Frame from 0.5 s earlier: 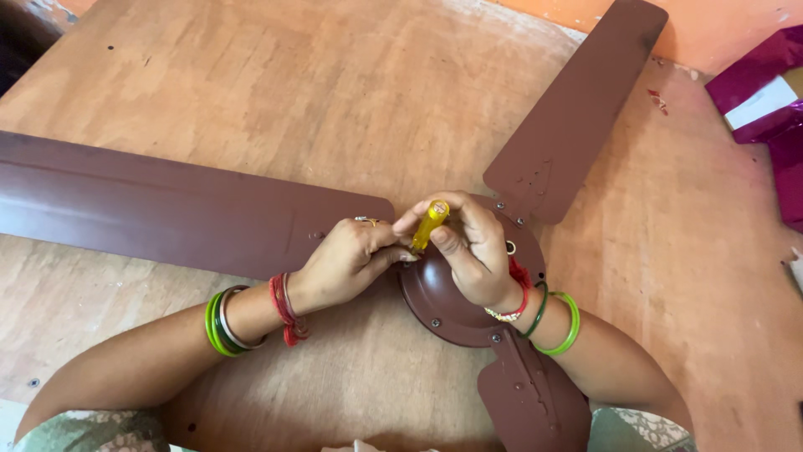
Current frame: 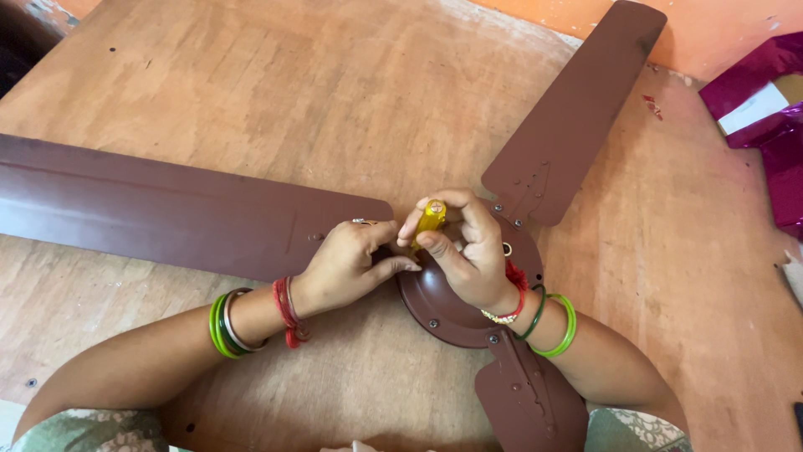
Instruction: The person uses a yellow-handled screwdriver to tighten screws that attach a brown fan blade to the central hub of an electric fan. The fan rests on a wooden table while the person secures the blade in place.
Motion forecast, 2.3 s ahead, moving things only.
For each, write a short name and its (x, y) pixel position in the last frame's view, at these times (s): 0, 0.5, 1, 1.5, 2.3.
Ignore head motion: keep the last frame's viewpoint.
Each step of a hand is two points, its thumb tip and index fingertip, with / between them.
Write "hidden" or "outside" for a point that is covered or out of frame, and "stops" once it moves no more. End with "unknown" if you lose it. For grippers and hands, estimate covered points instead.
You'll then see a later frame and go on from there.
right hand: (423, 233)/(425, 207) (422, 236)/(412, 200) (405, 244)/(400, 212) (410, 243)/(404, 211) (415, 239)/(408, 204)

